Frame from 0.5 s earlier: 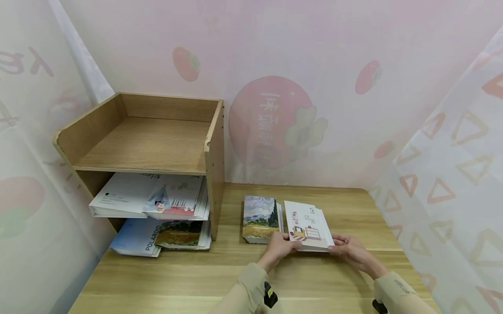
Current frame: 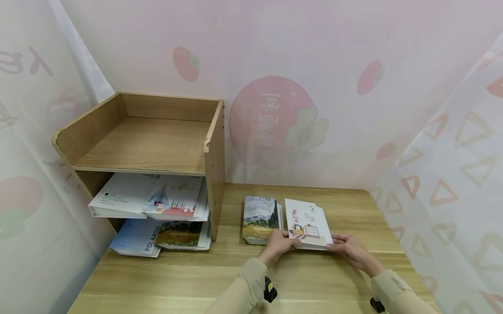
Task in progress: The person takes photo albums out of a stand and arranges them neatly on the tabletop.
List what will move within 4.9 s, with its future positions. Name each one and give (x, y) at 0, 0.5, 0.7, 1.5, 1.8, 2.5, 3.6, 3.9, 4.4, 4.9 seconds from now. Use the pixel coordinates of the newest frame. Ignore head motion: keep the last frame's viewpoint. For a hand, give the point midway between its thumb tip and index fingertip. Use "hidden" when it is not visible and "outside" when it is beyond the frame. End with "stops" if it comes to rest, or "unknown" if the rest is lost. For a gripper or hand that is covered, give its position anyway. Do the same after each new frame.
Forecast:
left hand: (293, 242) (289, 240) (291, 240) (290, 240) (286, 240) (286, 240) (283, 232) (275, 227) (261, 224) (244, 227)
right hand: (320, 240) (317, 239) (318, 238) (316, 237) (317, 239) (318, 239) (321, 236) (318, 235) (306, 240) (282, 242)

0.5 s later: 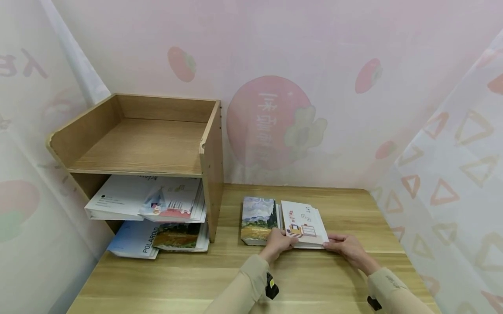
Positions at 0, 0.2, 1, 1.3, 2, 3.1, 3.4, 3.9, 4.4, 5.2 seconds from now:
left hand: (288, 241) (290, 241) (289, 241) (284, 241) (285, 241) (281, 233) (273, 228) (258, 225) (242, 229) (211, 229)
right hand: (317, 239) (317, 238) (316, 238) (316, 240) (317, 240) (320, 237) (317, 236) (305, 241) (280, 243) (249, 241)

